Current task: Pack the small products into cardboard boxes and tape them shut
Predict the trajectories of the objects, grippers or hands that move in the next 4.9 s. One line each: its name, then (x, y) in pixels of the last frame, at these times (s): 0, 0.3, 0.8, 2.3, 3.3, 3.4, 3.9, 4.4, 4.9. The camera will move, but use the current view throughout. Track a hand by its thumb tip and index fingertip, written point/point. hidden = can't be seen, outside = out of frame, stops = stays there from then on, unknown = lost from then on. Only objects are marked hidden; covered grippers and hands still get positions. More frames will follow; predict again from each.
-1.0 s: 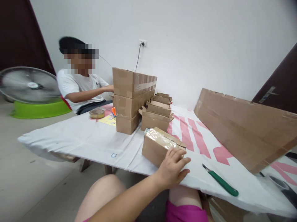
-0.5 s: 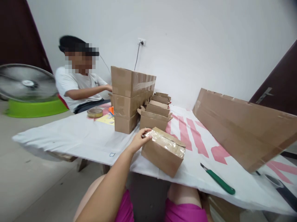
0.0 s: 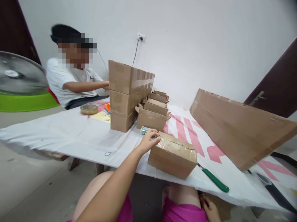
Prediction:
green utility knife: (214, 179) (211, 176) (205, 169) (164, 140) (192, 152) (192, 153) (203, 171) (200, 173) (192, 180)
left hand: (160, 138)/(159, 138) (161, 137)/(161, 138) (160, 139)/(160, 139) (160, 139)/(160, 139) (160, 139)/(160, 139) (159, 139)/(160, 138) (160, 137)/(161, 138) (161, 136)/(162, 134) (165, 139)/(165, 135)
right hand: (207, 199)/(204, 198) (213, 190)/(211, 186) (210, 170)/(206, 163) (178, 142)/(166, 137) (203, 153)/(193, 149) (204, 154)/(195, 149) (208, 171)/(201, 165) (198, 164)/(198, 157) (202, 155)/(204, 148)

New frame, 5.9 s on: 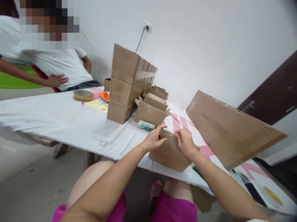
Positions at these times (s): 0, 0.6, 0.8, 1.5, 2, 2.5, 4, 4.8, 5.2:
small cardboard box: (172, 153) (175, 151) (174, 151) (171, 152) (171, 151) (171, 151) (175, 150) (177, 150) (177, 150)
left hand: (165, 139)/(167, 128) (165, 139)/(166, 127) (165, 138)/(166, 128) (165, 138)/(167, 128) (165, 138)/(167, 128) (165, 139)/(167, 128) (166, 139)/(168, 129) (167, 141)/(170, 132) (171, 140)/(169, 145)
right hand: (177, 134)/(175, 135) (196, 123)/(197, 123) (197, 136)/(193, 136) (183, 144)/(181, 144) (184, 146)/(181, 145) (185, 140)/(183, 142) (196, 128)/(194, 131) (200, 128)/(199, 130) (209, 152)/(209, 152)

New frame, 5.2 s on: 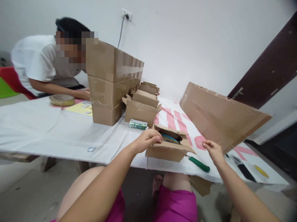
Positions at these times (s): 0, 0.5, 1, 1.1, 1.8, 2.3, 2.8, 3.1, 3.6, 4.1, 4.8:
left hand: (162, 136)/(161, 142) (159, 154)/(161, 137) stops
right hand: (202, 143)/(202, 142) (202, 146)/(202, 146) (190, 137)/(190, 136) (186, 135)/(185, 134) (173, 123)/(172, 122) (171, 128)/(168, 126) (170, 135)/(166, 135) (169, 134)/(164, 135) (167, 133)/(166, 135) (166, 129)/(165, 130) (176, 120)/(176, 121)

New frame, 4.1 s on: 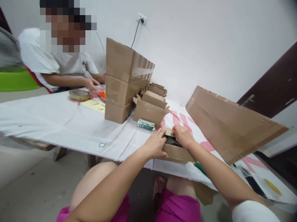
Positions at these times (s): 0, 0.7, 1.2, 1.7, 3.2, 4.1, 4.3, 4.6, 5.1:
left hand: (167, 157)/(166, 142) (167, 157)/(166, 141) (166, 157)/(166, 141) (166, 156)/(166, 141) (169, 149)/(165, 125) (170, 146)/(174, 145) (172, 147)/(175, 140) (173, 146)/(174, 141) (173, 144)/(174, 133)
right hand: (174, 131)/(173, 132) (184, 123)/(184, 125) (221, 159)/(218, 158) (217, 179)/(214, 176) (178, 148)/(176, 144) (183, 145)/(186, 134) (184, 144)/(186, 134) (184, 144)/(186, 134) (178, 149)/(170, 147)

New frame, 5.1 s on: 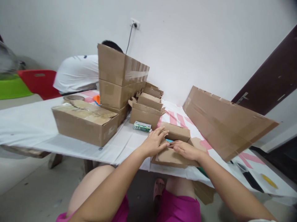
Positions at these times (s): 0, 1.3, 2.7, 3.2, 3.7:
small cardboard box: (174, 150) (175, 151) (183, 144) stops
colorful snack packet: (170, 142) (175, 134) (202, 113) (198, 153) (201, 153)
left hand: (168, 144)/(169, 133) (166, 161)/(168, 147) (189, 114)/(181, 109) (170, 177)/(177, 165) (140, 157)/(148, 145)
right hand: (173, 149)/(166, 148) (186, 135)/(184, 138) (193, 118)/(190, 114) (192, 154)/(190, 152) (192, 157)/(191, 153)

